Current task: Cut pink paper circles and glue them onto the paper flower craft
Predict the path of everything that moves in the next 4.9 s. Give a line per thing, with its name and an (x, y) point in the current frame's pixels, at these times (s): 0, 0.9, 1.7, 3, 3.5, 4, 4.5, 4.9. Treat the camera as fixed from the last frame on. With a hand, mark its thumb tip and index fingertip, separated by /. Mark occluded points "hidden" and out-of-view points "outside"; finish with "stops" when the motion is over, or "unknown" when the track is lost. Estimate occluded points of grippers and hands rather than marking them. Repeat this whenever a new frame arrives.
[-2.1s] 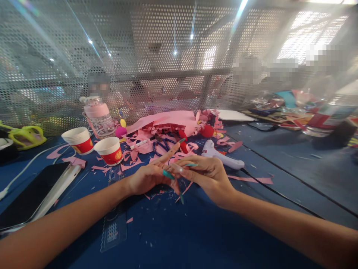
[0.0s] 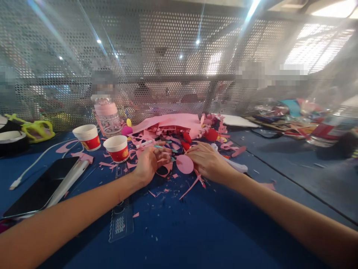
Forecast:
pink paper circle: (185, 164) (190, 158) hidden (186, 176) stops
curled pink paper strip: hidden hidden (188, 153) (187, 151) (182, 147) (185, 147) (188, 150) (189, 156)
left hand: (158, 148)/(165, 143) (188, 191)/(190, 152) (184, 178)/(176, 144) (179, 167)/(185, 156) (178, 176)/(180, 150) (182, 175)/(178, 140) (183, 180)/(182, 147) (183, 179)/(188, 154)
right hand: (192, 160)/(184, 159) (197, 158)/(190, 161) (189, 164)/(184, 166) (185, 171)/(185, 175) (186, 165)/(180, 166) (188, 164)/(184, 169) (191, 169)/(187, 174) (195, 180)/(189, 181)

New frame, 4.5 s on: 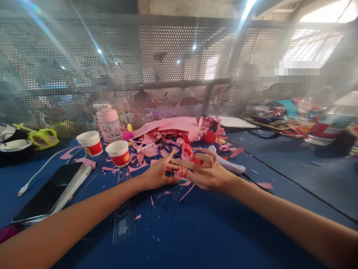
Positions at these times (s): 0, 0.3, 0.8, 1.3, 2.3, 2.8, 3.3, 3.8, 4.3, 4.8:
pink paper circle: (183, 178) (181, 175) (184, 178) (185, 178) (181, 165) stops
curled pink paper strip: (186, 152) (187, 158) (193, 158) (198, 154) (184, 150) (188, 148) (189, 146) (186, 147) (180, 145) (185, 148)
left hand: (182, 181)/(180, 150) (182, 181)/(185, 156) (183, 181)/(185, 156) (183, 181)/(182, 154) (179, 180)/(180, 155) (178, 181)/(181, 165) (185, 192)/(187, 168) stops
right hand: (188, 171)/(185, 176) (193, 181)/(187, 182) (201, 181)/(186, 171) (209, 146)/(214, 136) (188, 156)/(186, 146) (193, 151)/(190, 140) (197, 149)/(197, 136) (197, 152)/(195, 142) (187, 162)/(177, 150) (188, 158)/(190, 152)

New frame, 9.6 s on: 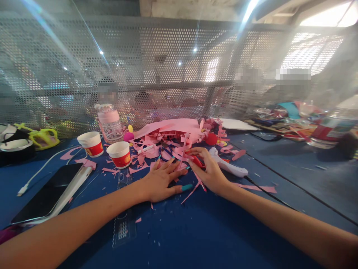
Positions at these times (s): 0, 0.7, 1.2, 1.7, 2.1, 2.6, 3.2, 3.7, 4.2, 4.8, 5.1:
curled pink paper strip: (183, 149) (182, 149) (179, 148) (175, 149) (176, 147) (178, 147) hidden hidden hidden hidden hidden
pink paper flower craft: (196, 135) (196, 135) (196, 135) (196, 135) (196, 135) (196, 135) (196, 135) (194, 135) (192, 135) (196, 119) (197, 109)
red round craft base: (211, 139) (211, 139) (211, 139) (211, 139) (211, 139) (211, 139) (211, 139) (212, 128) (213, 119) (210, 98) (214, 94)
right hand: (190, 160)/(189, 152) (190, 158)/(189, 152) (191, 158)/(191, 152) (191, 159)/(190, 153) (193, 160)/(192, 152) (197, 163)/(191, 152) (205, 131)/(202, 130) unknown

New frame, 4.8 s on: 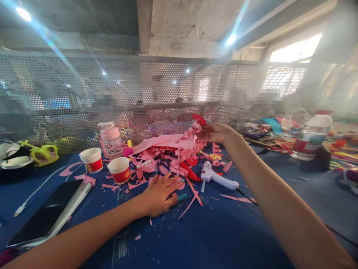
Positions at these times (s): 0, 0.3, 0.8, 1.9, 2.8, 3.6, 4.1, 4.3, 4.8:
pink paper flower craft: (189, 137) (188, 128) (183, 117) (156, 123) (158, 138) (161, 137) (170, 137) stops
red round craft base: (199, 120) (201, 116) (199, 117) hidden (155, 159) (156, 155) stops
right hand: (198, 126)/(200, 126) (202, 128)/(198, 126) (198, 119)/(195, 117) (165, 146)/(151, 145) (157, 147)/(161, 145) (164, 146)/(163, 134) (159, 147)/(163, 145) (159, 144)/(169, 143) (157, 146)/(156, 142)

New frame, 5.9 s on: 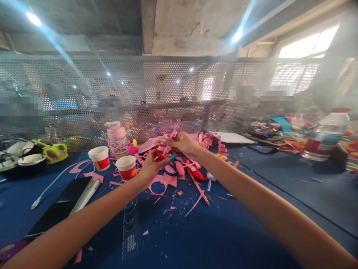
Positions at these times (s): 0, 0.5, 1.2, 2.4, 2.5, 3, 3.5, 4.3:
red round craft base: (161, 155) (163, 156) (166, 160) (163, 162) (163, 162) (164, 164) (168, 164) (167, 161)
left hand: (172, 157)/(165, 153) (173, 161)/(166, 149) (170, 167)/(170, 157) (171, 166)/(170, 169) stops
right hand: (160, 143)/(171, 147) (165, 136)/(172, 139) unknown

